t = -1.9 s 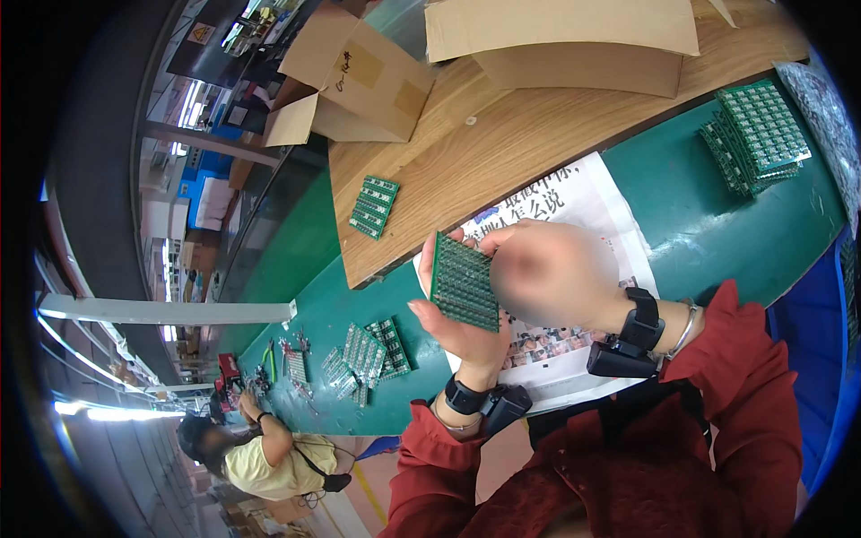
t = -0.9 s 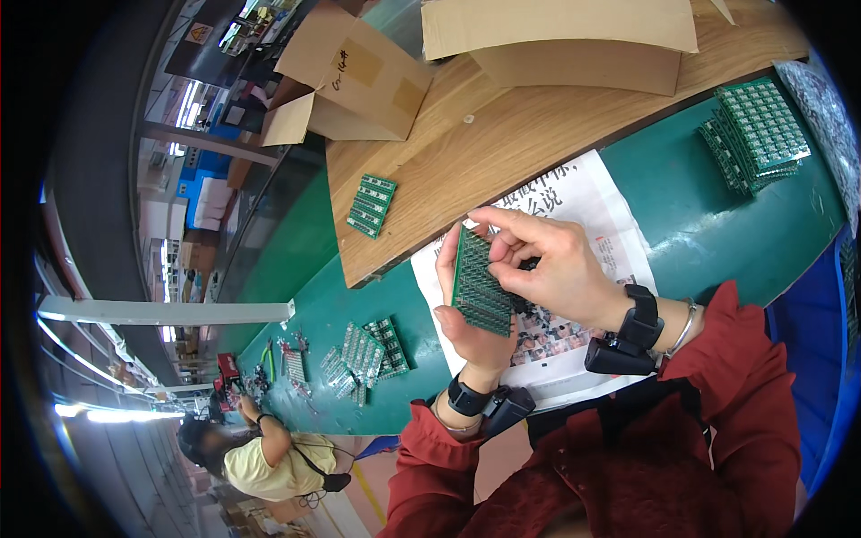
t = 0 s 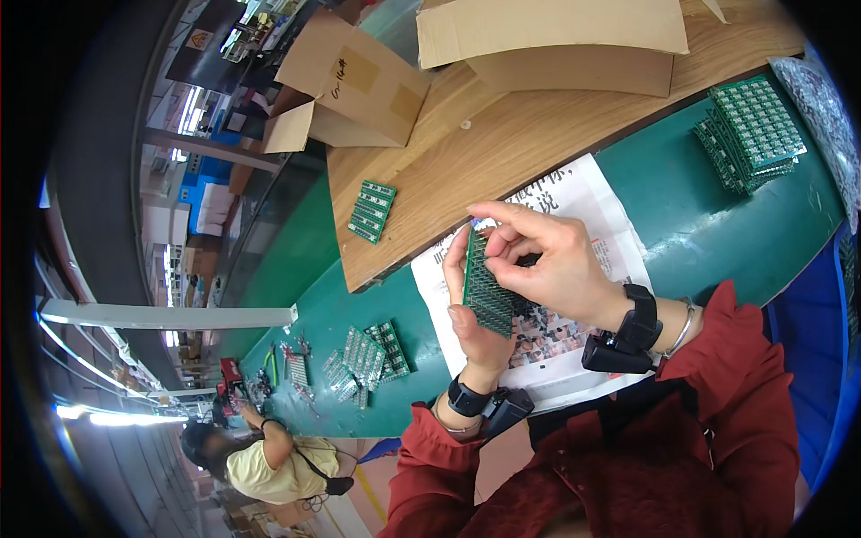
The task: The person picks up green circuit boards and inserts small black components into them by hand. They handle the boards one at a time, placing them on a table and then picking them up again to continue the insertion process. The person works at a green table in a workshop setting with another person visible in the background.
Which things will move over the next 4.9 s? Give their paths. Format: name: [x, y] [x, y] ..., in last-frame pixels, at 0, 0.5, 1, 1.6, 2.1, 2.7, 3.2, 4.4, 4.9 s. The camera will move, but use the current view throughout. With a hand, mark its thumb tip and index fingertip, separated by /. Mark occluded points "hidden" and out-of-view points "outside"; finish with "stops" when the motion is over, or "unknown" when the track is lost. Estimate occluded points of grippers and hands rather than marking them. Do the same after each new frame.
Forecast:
green circuit board: [486, 284] [490, 284] [457, 273] [472, 279] [457, 281] [449, 276] [453, 276] [442, 272] [442, 271]
left hand: [443, 311]/[466, 229] [454, 313]/[475, 226] [380, 284]/[451, 219] [428, 288]/[458, 219] [400, 291]/[450, 223] [390, 295]/[432, 223] [394, 293]/[437, 221] [376, 290]/[422, 223] [376, 286]/[423, 226]
right hand: [496, 259]/[475, 214] [499, 257]/[477, 211] [490, 261]/[466, 223] [476, 252]/[455, 214] [472, 269]/[446, 230] [478, 267]/[454, 235] [475, 266]/[453, 233] [485, 275]/[462, 246] [479, 282]/[456, 251]

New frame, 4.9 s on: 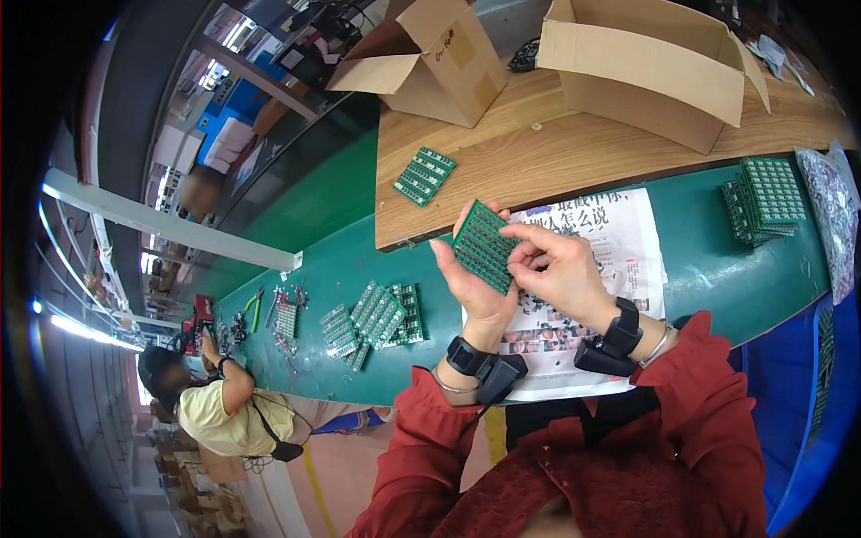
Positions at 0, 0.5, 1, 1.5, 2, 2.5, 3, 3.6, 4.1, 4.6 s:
green circuit board: [486, 247] [489, 248] [497, 251] [502, 251] [511, 256] [519, 261] [510, 261] [504, 252] [493, 249] [490, 248]
left hand: [421, 244]/[476, 203] [433, 252]/[472, 203] [446, 247]/[486, 205] [453, 248]/[492, 203] [475, 259]/[499, 205] [487, 261]/[505, 207] [461, 256]/[506, 207] [456, 250]/[499, 203] [439, 249]/[486, 200] [430, 246]/[481, 201]
right hand: [518, 266]/[505, 232] [520, 262]/[508, 233] [523, 260]/[508, 229] [522, 251]/[513, 226] [522, 247]/[514, 220] [525, 243]/[517, 212] [520, 249]/[508, 212] [517, 259]/[504, 227] [516, 265]/[501, 231] [522, 258]/[509, 229]

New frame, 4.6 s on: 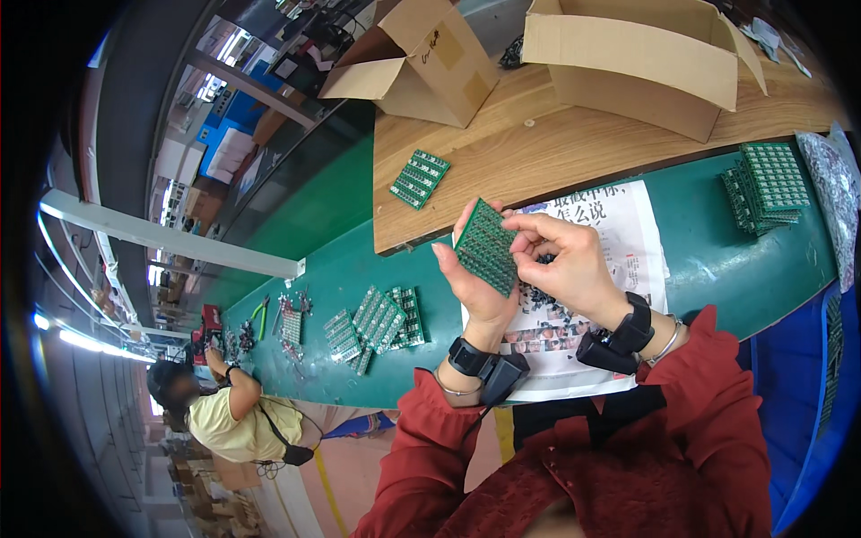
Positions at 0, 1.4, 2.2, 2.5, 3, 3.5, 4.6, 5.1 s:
left hand: [426, 249]/[477, 200] [430, 249]/[482, 201] [426, 249]/[475, 201] [407, 248]/[460, 202] [421, 254]/[460, 202] unknown
right hand: [519, 257]/[505, 228] [511, 263]/[500, 234] [517, 259]/[504, 232] [512, 267]/[498, 239] [516, 271]/[502, 249] [512, 269]/[499, 246] [512, 258]/[502, 227] [511, 251]/[502, 224]

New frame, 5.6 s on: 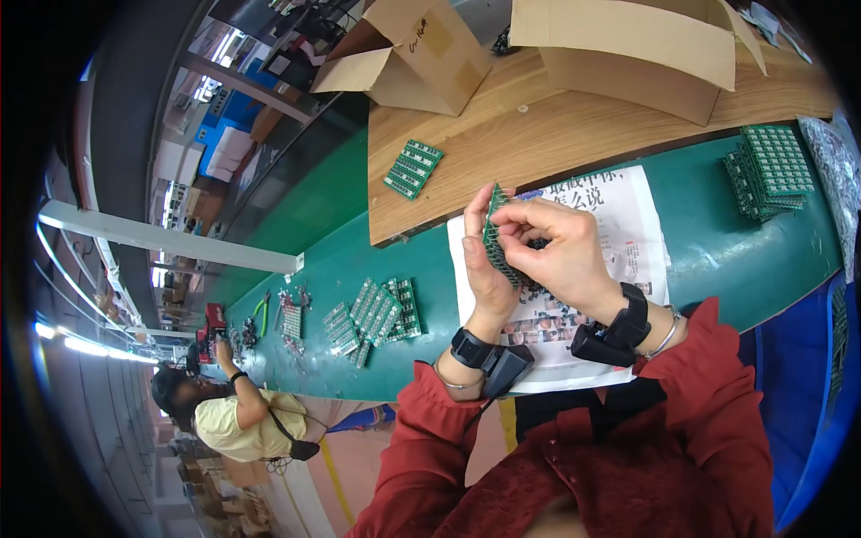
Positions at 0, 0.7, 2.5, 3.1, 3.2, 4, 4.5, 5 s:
green circuit board: [499, 237] [498, 238] [485, 231] [473, 233] [474, 233] [476, 233] [467, 236] [475, 236]
left hand: [457, 240]/[490, 185] [455, 244]/[492, 187] [429, 231]/[473, 189] [408, 234]/[455, 186] [408, 235]/[457, 189] [409, 234]/[458, 188] [403, 236]/[447, 194] [423, 235]/[452, 193]
right hand: [507, 241]/[499, 219] [508, 235]/[498, 208] [502, 258]/[487, 230] [503, 260]/[489, 239] [501, 265]/[487, 243] [503, 263]/[489, 243] [505, 268]/[493, 248] [503, 261]/[491, 238]

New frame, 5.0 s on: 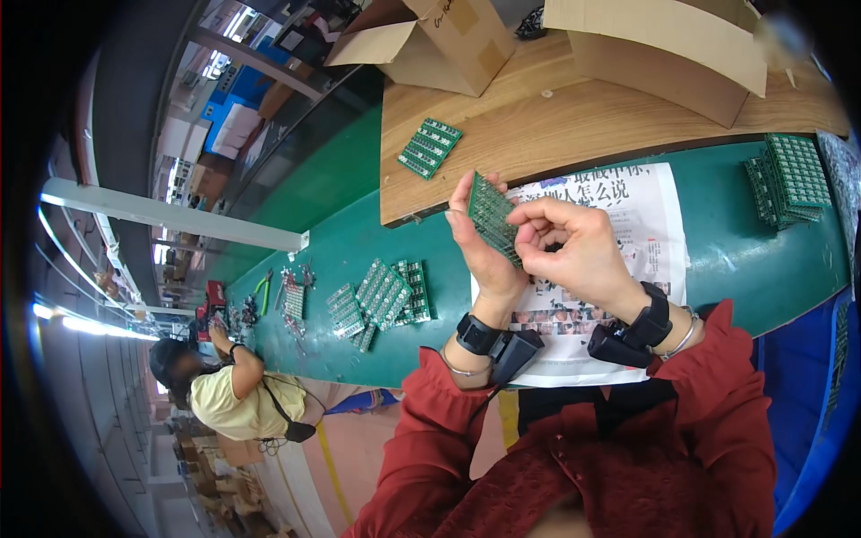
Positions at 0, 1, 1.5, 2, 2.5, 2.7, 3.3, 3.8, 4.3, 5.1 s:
green circuit board: [495, 219] [505, 221] [509, 219] [515, 220] [491, 214] [484, 210] [501, 211] [489, 213] [516, 215] [563, 208]
left hand: [442, 215]/[472, 173] [460, 216]/[481, 173] [476, 219]/[486, 174] [483, 233]/[502, 174] [414, 207]/[487, 165] [409, 203]/[491, 165] [423, 206]/[497, 160] [416, 216]/[484, 157] [557, 260]/[500, 162] [592, 292]/[493, 197]
right hand: [523, 247]/[512, 223] [526, 243]/[515, 203] [525, 235]/[516, 192] [525, 234]/[515, 191] [542, 227]/[522, 192] [534, 231]/[519, 200] [521, 254]/[503, 230] [538, 211]/[531, 176] [560, 198]/[554, 156] [550, 245]/[549, 146]

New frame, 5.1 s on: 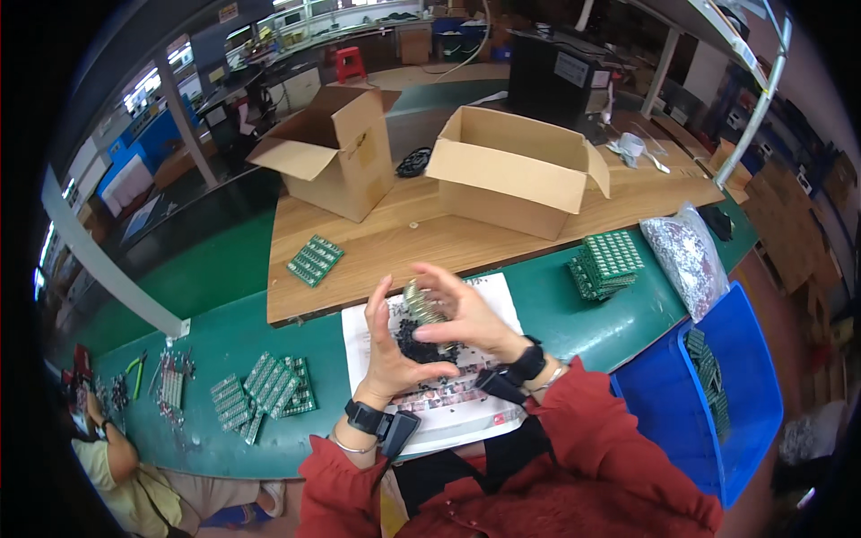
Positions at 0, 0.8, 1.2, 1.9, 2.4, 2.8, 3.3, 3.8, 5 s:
green circuit board: [428, 308] [616, 246] [612, 249] [611, 256] stops
green circuit board: [272, 385] [272, 385] [272, 385] [272, 385] [267, 383] [371, 312] [420, 310] [417, 328] [419, 314]
left hand: [454, 371]/[381, 297] [431, 334]/[373, 285] [431, 331]/[380, 282] [407, 320]/[369, 276] [304, 385]/[259, 325] [407, 317]/[343, 268] [390, 296]/[383, 284] [394, 296]/[384, 285] [402, 301]/[388, 279]
right hand: [419, 337]/[416, 265] [629, 278]/[592, 211] [622, 282]/[597, 213] [625, 278]/[615, 214] [561, 332]/[537, 267] [438, 367]/[412, 272] [446, 325]/[412, 274] [442, 336]/[405, 286] [438, 314]/[415, 270]

